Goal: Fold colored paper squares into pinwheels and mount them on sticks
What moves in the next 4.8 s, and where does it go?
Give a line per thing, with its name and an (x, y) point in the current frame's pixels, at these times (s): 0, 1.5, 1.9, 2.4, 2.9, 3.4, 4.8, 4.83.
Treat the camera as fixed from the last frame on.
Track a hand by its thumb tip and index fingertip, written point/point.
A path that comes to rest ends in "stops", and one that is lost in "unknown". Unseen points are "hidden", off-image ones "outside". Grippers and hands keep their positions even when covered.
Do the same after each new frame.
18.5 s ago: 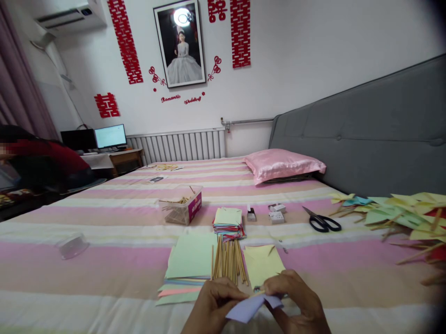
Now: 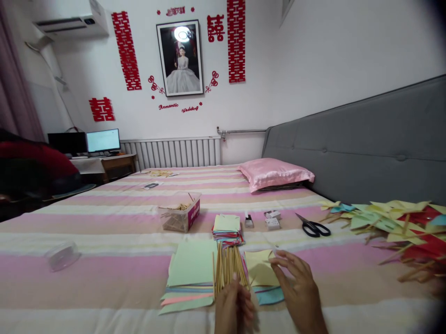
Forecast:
yellow paper square with corner slits: (261, 267) (245, 281) (251, 291) (260, 301) (260, 303) (261, 303) (264, 308) (264, 308)
left hand: (236, 270)/(250, 296) (242, 274)/(233, 267) (245, 275)/(238, 265) (253, 289)/(254, 284) (257, 296)/(258, 290) (260, 295)/(258, 288) (267, 304)/(264, 298) (267, 304)/(263, 297)
right hand: (275, 268)/(270, 264) (270, 314)/(260, 294) (262, 313)/(259, 317) (266, 300)/(276, 313) (265, 300)/(276, 311) (265, 297)/(274, 309) stops

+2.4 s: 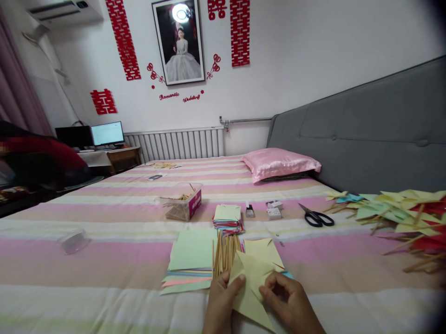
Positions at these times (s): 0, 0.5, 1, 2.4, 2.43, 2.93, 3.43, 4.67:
left hand: (247, 275)/(249, 271) (250, 282)/(252, 276) (253, 281)/(253, 274) (261, 289)/(258, 283) (261, 289)/(258, 283) (256, 285)/(257, 286) (254, 282)/(259, 294) (257, 288)/(250, 272)
right hand: (260, 286)/(269, 298) (259, 286)/(270, 296) (259, 283)/(268, 294) (261, 282)/(270, 293) (261, 282)/(269, 292) (260, 286)/(266, 294) (261, 283)/(268, 292) (261, 290)/(262, 287)

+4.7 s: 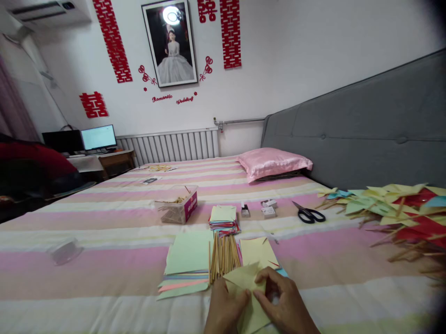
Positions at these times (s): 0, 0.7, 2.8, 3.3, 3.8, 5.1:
yellow paper square with corner slits: (250, 291) (233, 273) (242, 275) (243, 275) (241, 275) (249, 274)
left hand: (252, 287)/(245, 272) (233, 269)/(229, 259) unknown
right hand: (255, 289)/(257, 286) (260, 292)/(252, 281) (251, 276)/(252, 288) (249, 277)/(253, 290) (249, 277)/(251, 290) (256, 270)/(250, 273)

